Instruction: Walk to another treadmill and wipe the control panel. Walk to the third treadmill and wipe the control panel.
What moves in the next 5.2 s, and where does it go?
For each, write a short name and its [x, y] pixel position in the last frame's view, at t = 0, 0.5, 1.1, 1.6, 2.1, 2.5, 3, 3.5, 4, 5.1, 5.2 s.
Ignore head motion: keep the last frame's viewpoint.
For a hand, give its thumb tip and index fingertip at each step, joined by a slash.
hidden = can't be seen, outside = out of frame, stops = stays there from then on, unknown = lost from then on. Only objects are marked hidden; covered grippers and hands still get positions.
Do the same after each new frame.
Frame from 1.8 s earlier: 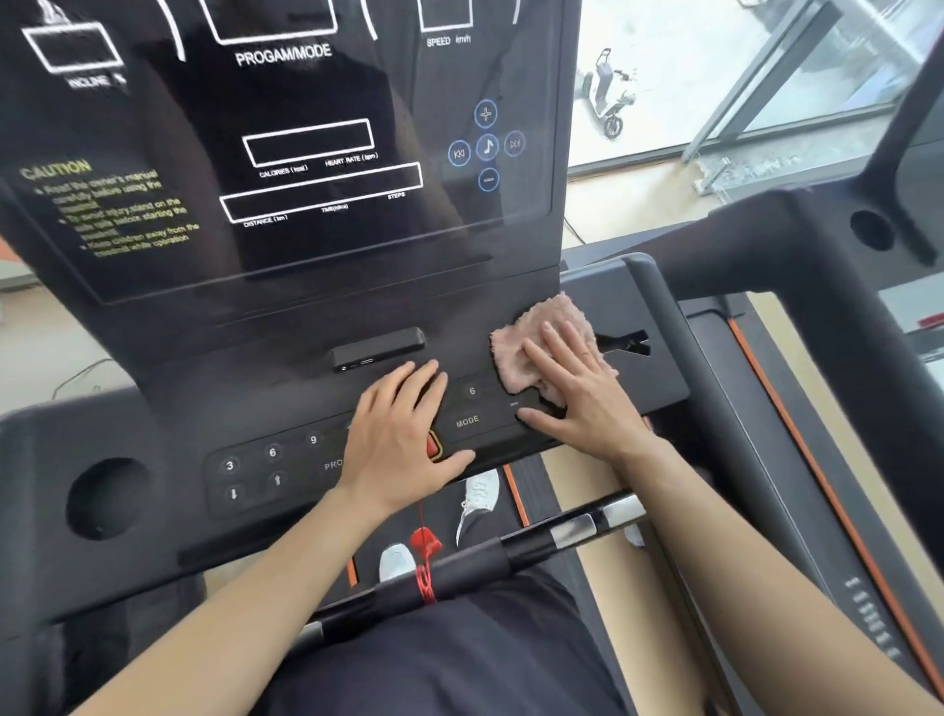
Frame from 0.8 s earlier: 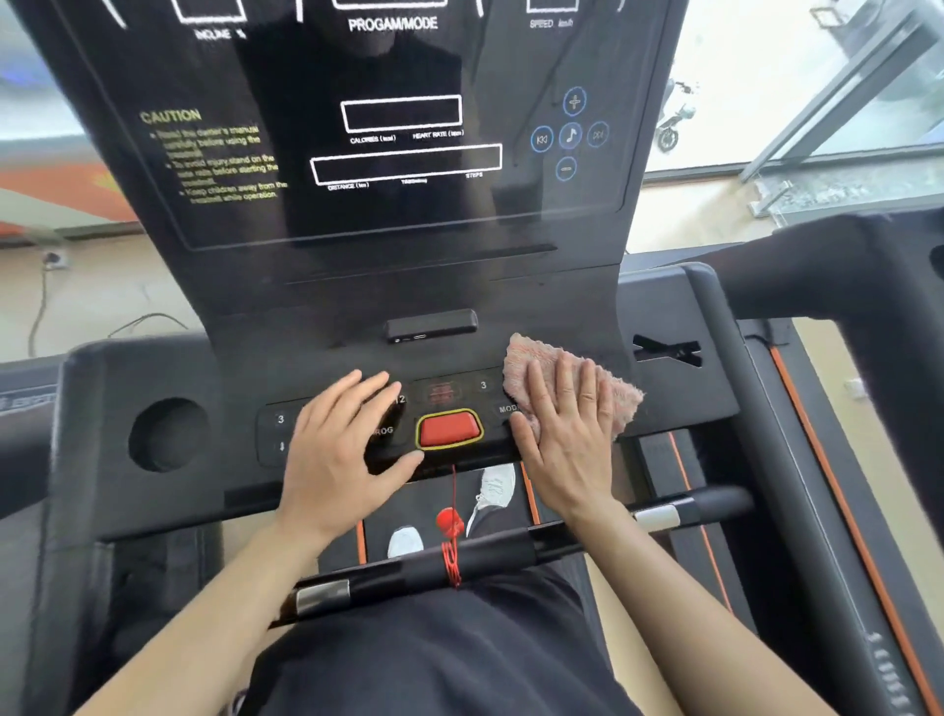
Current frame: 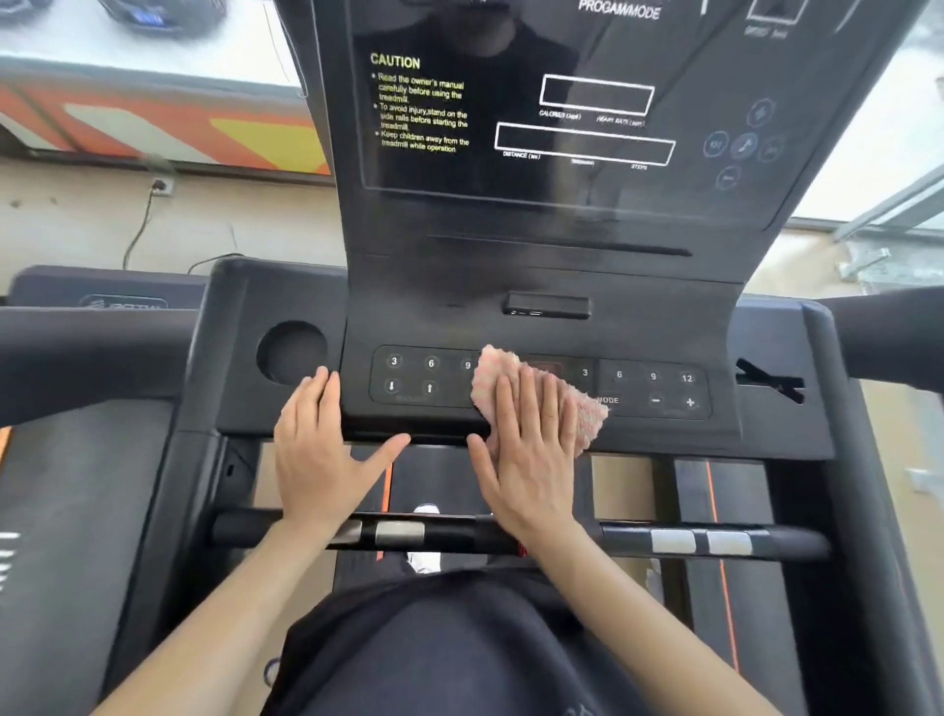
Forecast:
pink cleaning cloth: [531, 396] [423, 384] [421, 415] [540, 478] [529, 669] outside outside outside outside outside outside
left hand: [400, 432]/[328, 382] [365, 450]/[327, 384] [323, 482]/[299, 414] [373, 505]/[356, 453] [501, 699]/[487, 619] outside outside outside outside outside outside
right hand: [479, 430]/[512, 380] [381, 424]/[397, 368] [434, 453]/[385, 418] [550, 501]/[539, 465] [529, 667]/[514, 658] outside outside outside outside outside outside

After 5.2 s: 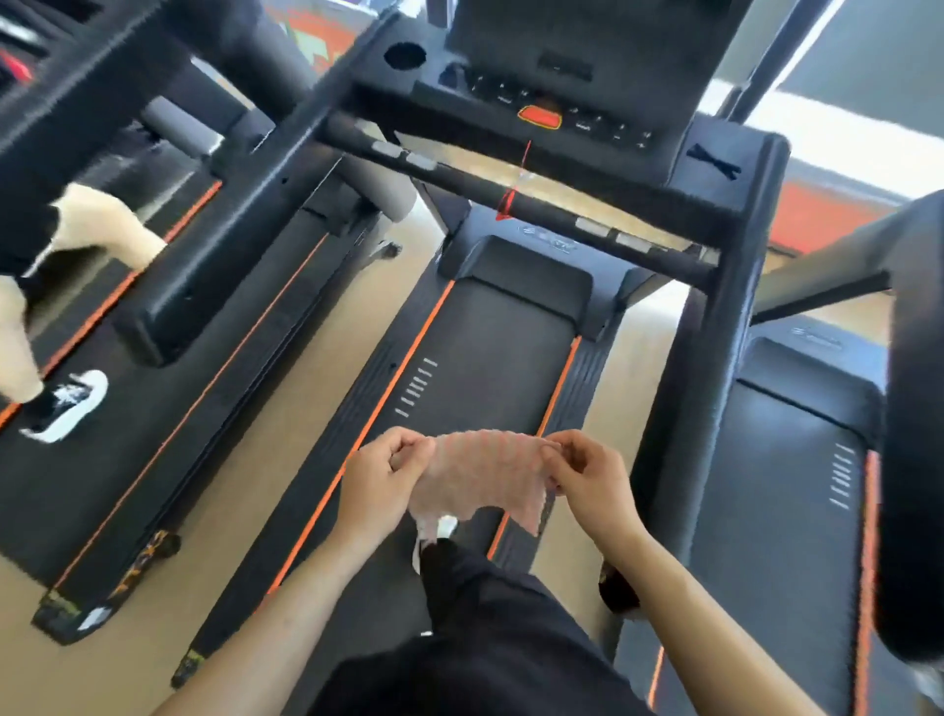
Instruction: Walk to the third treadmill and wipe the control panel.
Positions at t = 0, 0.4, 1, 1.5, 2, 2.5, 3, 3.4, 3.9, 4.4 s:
pink cleaning cloth: [482, 475] [553, 299] [682, 99] outside [713, 11] [707, 10] outside outside outside outside
left hand: [429, 445]/[431, 457] [534, 254]/[541, 252] [663, 60]/[666, 57] outside [706, 30]/outside [710, 33]/outside outside outside [658, 16]/outside outside
right hand: [548, 452]/[541, 455] [610, 290]/[601, 292] [738, 108]/[737, 96] outside [756, 8]/outside [751, 31]/[766, 9] outside outside outside outside

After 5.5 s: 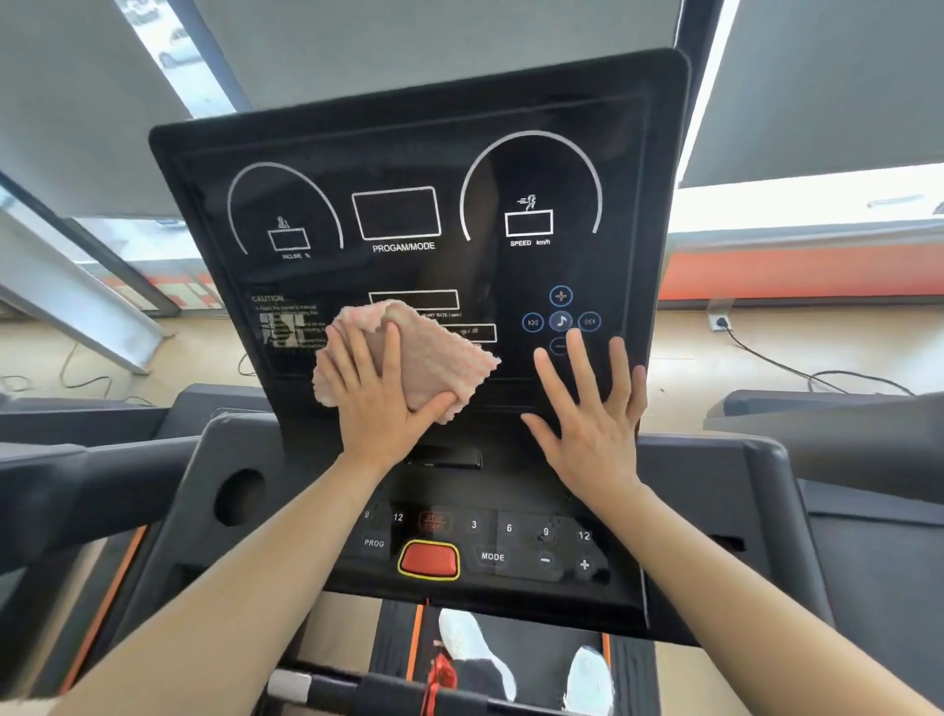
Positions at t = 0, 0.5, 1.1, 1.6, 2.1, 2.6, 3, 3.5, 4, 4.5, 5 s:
pink cleaning cloth: [406, 359] [338, 244] [331, 313] [296, 285] [266, 287] [316, 397] [370, 397] [428, 410] [496, 416] [600, 459] [576, 474]
left hand: [453, 389]/[384, 318] [403, 249]/[302, 181] [376, 298]/[284, 290] [330, 250]/[232, 253] [272, 262]/[203, 270] [341, 387]/[284, 410] [398, 395]/[341, 397] [401, 448]/[393, 408] [409, 478]/[393, 445] [416, 490]/[394, 447] [411, 503]/[395, 457]
right hand: [535, 409]/[549, 349] [487, 404]/[488, 355] [482, 404]/[481, 356] [483, 409]/[457, 370] [482, 410]/[453, 371] [481, 410]/[454, 372] [544, 438]/[526, 403] [458, 475]/[431, 440] [488, 458]/[464, 413] [589, 515]/[574, 460] [559, 549]/[547, 489]

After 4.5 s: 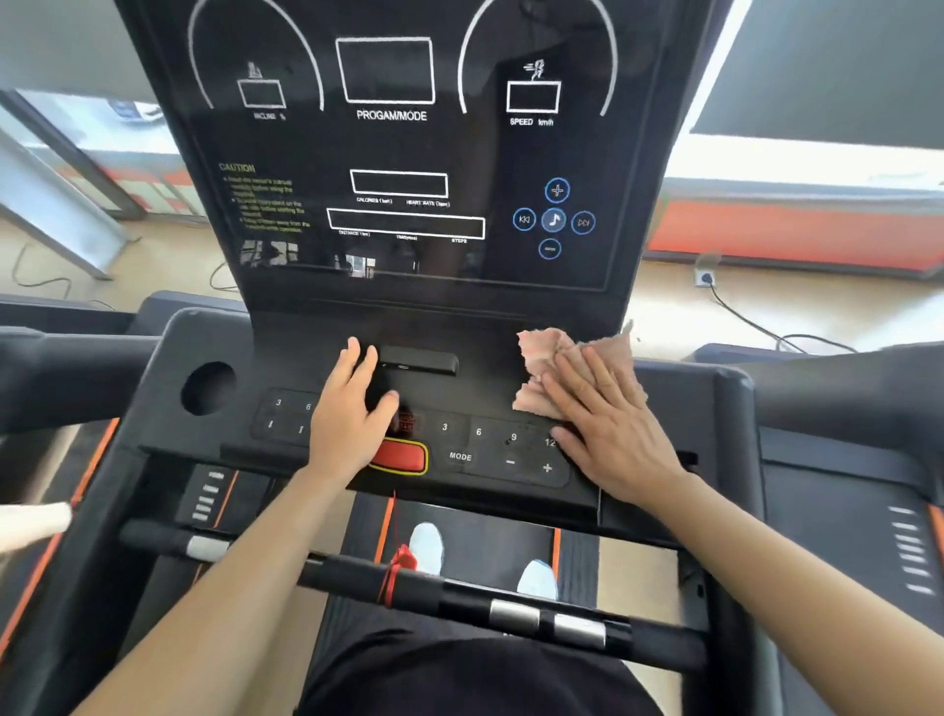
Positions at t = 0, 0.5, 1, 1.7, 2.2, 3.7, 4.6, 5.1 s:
pink cleaning cloth: [575, 372] [550, 383] [435, 357] [330, 354] [253, 379] [401, 422] [517, 452] [346, 452]
left hand: [390, 390]/[370, 346] [384, 401]/[371, 357] [301, 414]/[279, 377] [260, 436]/[247, 398] [189, 455]/[197, 435] [441, 465]/[427, 407] [523, 500]/[541, 456] [342, 485]/[358, 447]
right hand: [557, 424]/[549, 371] [525, 449]/[520, 397] [421, 415]/[417, 379] [328, 413]/[318, 370] [257, 425]/[231, 408] [577, 536]/[617, 494] [581, 563]/[620, 519] [529, 560]/[598, 526]

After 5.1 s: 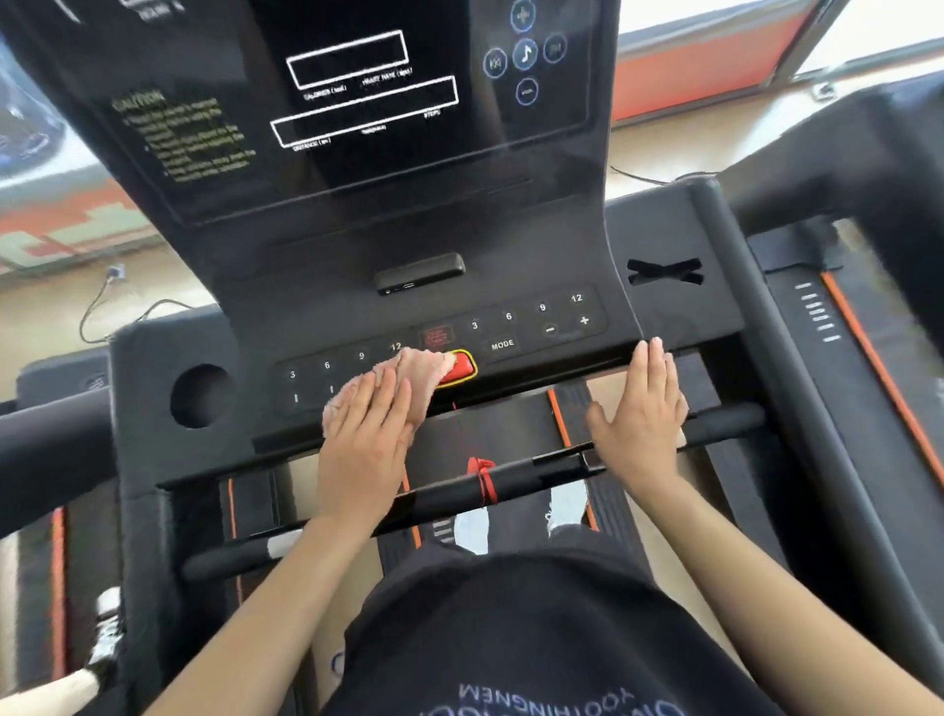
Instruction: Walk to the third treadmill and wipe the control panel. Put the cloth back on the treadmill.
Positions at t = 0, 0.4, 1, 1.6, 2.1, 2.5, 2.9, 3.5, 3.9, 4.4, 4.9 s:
pink cleaning cloth: [389, 390] [425, 435] outside outside outside outside outside outside outside outside outside
left hand: [401, 420]/[398, 381] [438, 461]/[445, 445] outside/[737, 691] outside outside outside outside outside outside outside outside
right hand: [596, 408]/[643, 352] [545, 482]/[578, 422] [678, 695]/[681, 686] outside outside outside outside outside outside outside outside

